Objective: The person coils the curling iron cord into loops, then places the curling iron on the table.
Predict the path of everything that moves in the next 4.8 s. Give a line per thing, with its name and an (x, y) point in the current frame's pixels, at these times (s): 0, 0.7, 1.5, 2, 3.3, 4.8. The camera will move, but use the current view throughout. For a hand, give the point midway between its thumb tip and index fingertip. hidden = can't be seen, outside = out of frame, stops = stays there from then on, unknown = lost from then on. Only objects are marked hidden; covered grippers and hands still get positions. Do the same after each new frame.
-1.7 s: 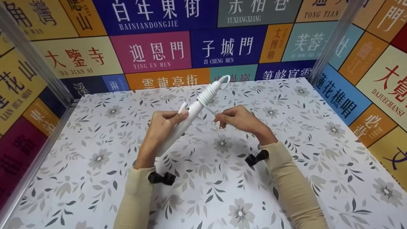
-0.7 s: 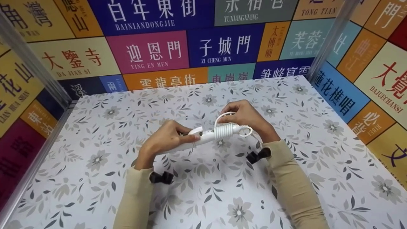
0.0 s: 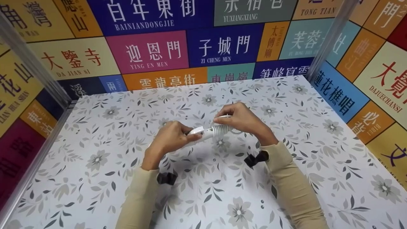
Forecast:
white curling iron with cord: (201, 135) (194, 120) (189, 113) (191, 114) (201, 130) (195, 127)
left hand: (202, 135) (193, 120) (187, 112) (190, 112) (200, 127) (195, 124)

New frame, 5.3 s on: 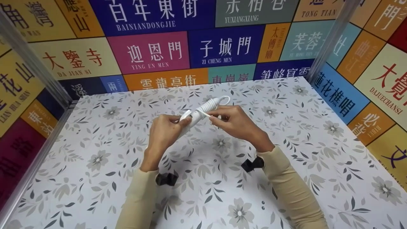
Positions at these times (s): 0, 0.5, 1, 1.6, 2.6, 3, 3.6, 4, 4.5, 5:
white curling iron with cord: (193, 118) (190, 114) (195, 118) (203, 134) (205, 142) (202, 139) (198, 128) (194, 123) (193, 120) (198, 124)
left hand: (192, 117) (189, 112) (193, 114) (201, 128) (205, 140) (201, 138) (197, 125) (193, 119) (193, 115) (197, 118)
right hand: (212, 114) (211, 118) (211, 125) (219, 126) (219, 126) (217, 126) (213, 124) (209, 126) stops

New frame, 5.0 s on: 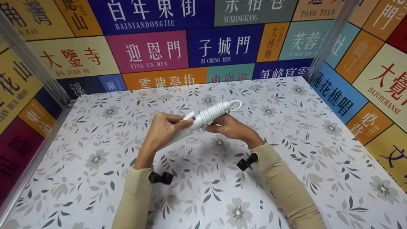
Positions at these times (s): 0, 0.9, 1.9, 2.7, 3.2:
white curling iron with cord: (196, 123) (197, 125) (198, 133) (194, 137) (195, 139)
left hand: (195, 118) (198, 122) (200, 132) (196, 134) (197, 135)

